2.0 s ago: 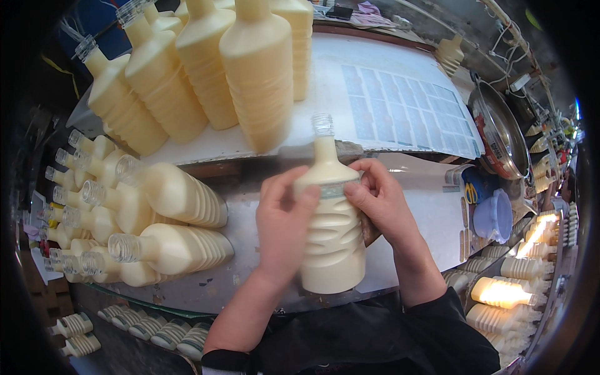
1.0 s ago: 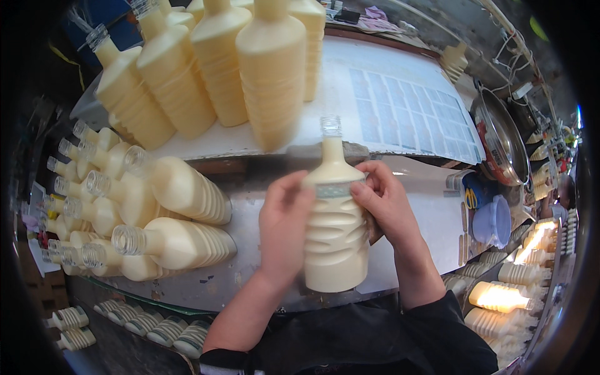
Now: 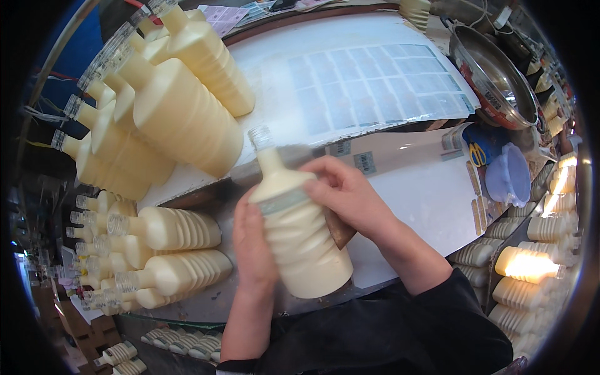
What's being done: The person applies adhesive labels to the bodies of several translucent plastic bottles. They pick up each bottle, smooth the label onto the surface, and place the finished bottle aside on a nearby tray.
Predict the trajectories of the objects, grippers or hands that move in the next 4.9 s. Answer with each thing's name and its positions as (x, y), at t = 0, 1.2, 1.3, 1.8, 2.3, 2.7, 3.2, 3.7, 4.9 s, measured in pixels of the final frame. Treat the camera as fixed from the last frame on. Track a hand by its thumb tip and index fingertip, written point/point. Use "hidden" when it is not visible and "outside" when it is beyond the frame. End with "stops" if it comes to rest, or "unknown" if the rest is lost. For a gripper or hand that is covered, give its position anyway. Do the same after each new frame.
cream ribbed bottle: (298, 228) (300, 244) (296, 235) (299, 227) (300, 231) (301, 231) (304, 226) (300, 226) (296, 231)
brown scraper card: (338, 228) (248, 158) (259, 153) (303, 157) (273, 160) (269, 162) (307, 149) (305, 147) (250, 159)
grey-green strip label: (283, 201) (274, 203) (273, 203) (285, 197) (283, 198) (287, 196) (294, 192) (283, 196) hidden
left hand: (247, 203)/(265, 187) (254, 199)/(258, 182) (256, 200)/(260, 184) (291, 237)/(275, 198) (316, 232)/(278, 193) (320, 229)/(275, 192) (270, 192)/(273, 186) (259, 208)/(248, 187) (324, 242)/(255, 196)
right hand: (305, 185)/(302, 176) (258, 169)/(258, 136) (271, 160)/(268, 129) (308, 149)/(303, 124) (284, 161)/(270, 130) (283, 164)/(268, 134) (319, 145)/(311, 118) (315, 149)/(310, 117) (257, 174)/(256, 149)

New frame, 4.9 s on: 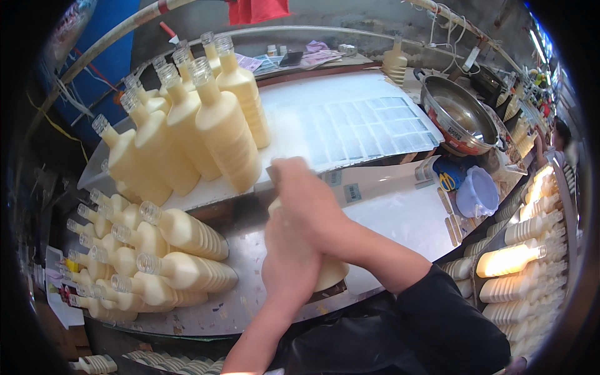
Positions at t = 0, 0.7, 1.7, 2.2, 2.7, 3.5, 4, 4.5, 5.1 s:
brown scraper card: (275, 175) (308, 170) (313, 174) (386, 227) (368, 250) hidden hidden hidden (353, 297)
blue barcode label: (352, 193) (352, 193) (352, 193) (352, 193) (351, 194) (383, 283) (329, 268) (322, 272) (318, 274)
left hand: (327, 243)/(273, 206) (317, 247)/(267, 209) (308, 248)/(260, 209) (310, 252)/(261, 216) (304, 262)/(264, 231) (299, 276)/(275, 253) (300, 277)/(282, 256) (305, 265)/(281, 249) (310, 276)/(281, 251)
right hand: (279, 186)/(279, 169) (318, 174)/(314, 153) (319, 181)/(323, 156) (384, 210)/(379, 216) (361, 220)/(355, 204) (387, 293)/(383, 284) (341, 277)/(339, 269) (334, 298)/(335, 287) (327, 274)/(339, 240)

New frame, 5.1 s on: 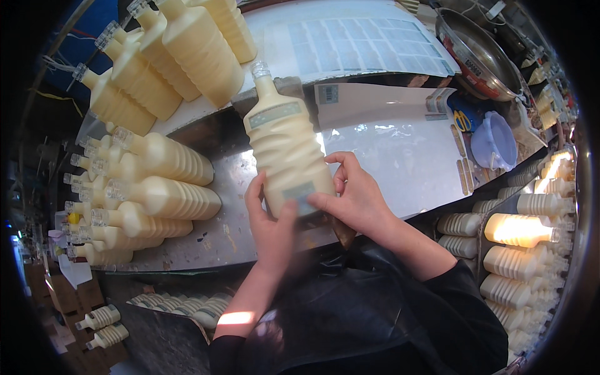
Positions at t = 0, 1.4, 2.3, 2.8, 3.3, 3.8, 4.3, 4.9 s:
brown scraper card: (343, 232) (346, 228) (336, 174) (301, 220) (306, 202) (320, 199) (307, 185) (320, 188)
left hand: (293, 201)/(263, 173) (290, 200)/(262, 171) (305, 205)/(264, 171) (260, 198)/(260, 171) (264, 200)/(256, 171) (285, 189)/(253, 171) (270, 190)/(259, 173) (260, 197)/(267, 182)
right hand: (313, 200)/(330, 163) (315, 193)/(327, 163) (336, 173)/(332, 155) (317, 241)/(298, 232) (315, 209)/(317, 194) (323, 201)/(331, 177) (325, 199)/(318, 185) (304, 235)/(295, 220)

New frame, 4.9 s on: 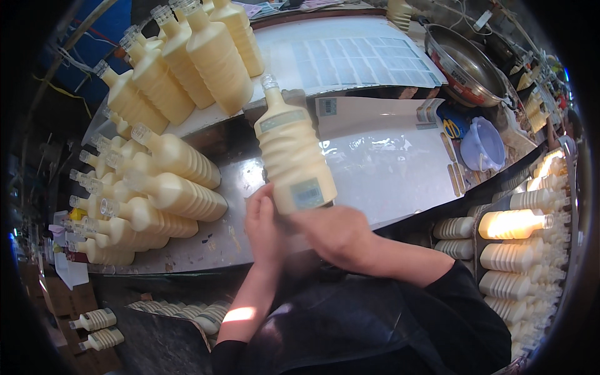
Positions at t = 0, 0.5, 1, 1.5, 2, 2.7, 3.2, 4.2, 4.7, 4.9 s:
cream ribbed bottle: (292, 152) (289, 152) (290, 154) (290, 157) (293, 158) (281, 160) (287, 155) stops
brown scraper card: (322, 188) (330, 192) (332, 194) (290, 128) (313, 124) (299, 123) (372, 189) hidden hidden (425, 228)
grey-green strip label: (282, 121) (281, 125) (281, 127) (270, 134) (281, 134) (263, 130) hidden hidden hidden hidden
gold strip label: (454, 181) (454, 181) (454, 181) (454, 181) (454, 181) (454, 181) (454, 181) (454, 181) (445, 182) (439, 190)
left hand: (266, 199)/(272, 186) (303, 207)/(269, 188) (289, 210)/(269, 189) (308, 210)/(268, 181) (311, 217)/(280, 181) (295, 210)/(269, 187) (291, 212)/(294, 188) (293, 213)/(284, 186) (296, 210)/(285, 182) (292, 205)/(275, 178)
right hand: (308, 231)/(300, 216) (331, 188)/(337, 171) (332, 190)/(337, 172) (297, 113)/(300, 102) (317, 113)/(316, 104) (314, 123)/(308, 110) (370, 156)/(372, 160) (380, 211)/(383, 197) (430, 213)/(433, 197) (436, 205)/(436, 187)

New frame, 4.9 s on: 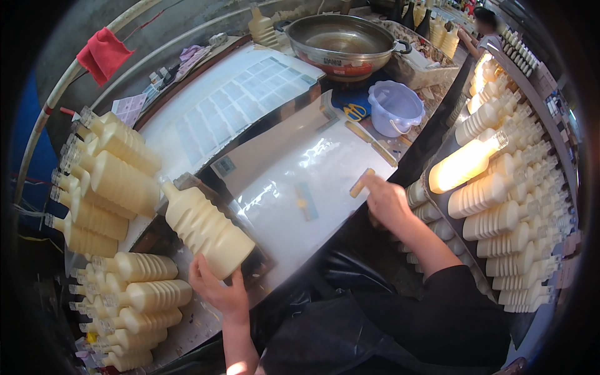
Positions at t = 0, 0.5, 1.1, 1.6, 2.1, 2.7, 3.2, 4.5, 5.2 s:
brown scraper card: (374, 219) (388, 208) (269, 231) (233, 218) (232, 223) (236, 221) stops
gold strip label: (362, 183) (362, 189) (206, 219) (176, 206) (179, 204) stops
left hand: (234, 265)/(205, 252) (240, 268)/(205, 251) (208, 241)/(183, 227) (182, 217)/(178, 214) (177, 220)/(177, 215) stops
right hand: (373, 192)/(364, 177) (378, 183)/(385, 194) (230, 207)/(236, 209) (200, 194)/(206, 197) (201, 198)/(209, 199) (199, 198)/(203, 193) (197, 204)/(203, 193) (200, 192)/(200, 191) (198, 193)/(200, 190)

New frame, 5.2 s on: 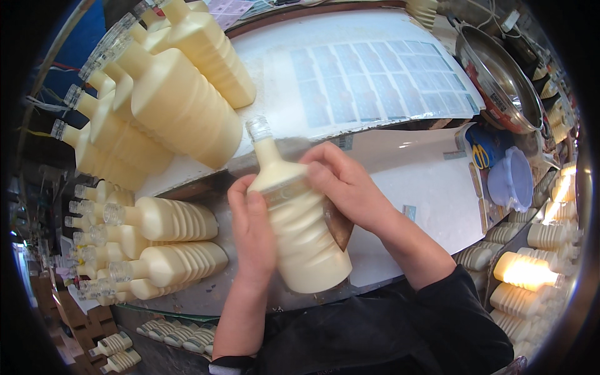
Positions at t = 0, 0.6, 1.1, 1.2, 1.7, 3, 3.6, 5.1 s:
brown scraper card: (339, 228) (346, 227) (342, 224) (343, 224) (354, 237) (346, 225) stops
left hand: (254, 191)/(256, 178) (238, 192)/(257, 177) (247, 189)/(265, 178) (247, 189)/(266, 178) (269, 208)/(274, 185) (263, 188)/(264, 181) (262, 186)/(263, 179) (269, 209)/(264, 185)
right hand: (303, 169)/(303, 162) (310, 171)/(308, 163) (305, 175)/(310, 167) (305, 175)/(311, 166) (318, 194)/(321, 167) (306, 176)/(313, 168) stops

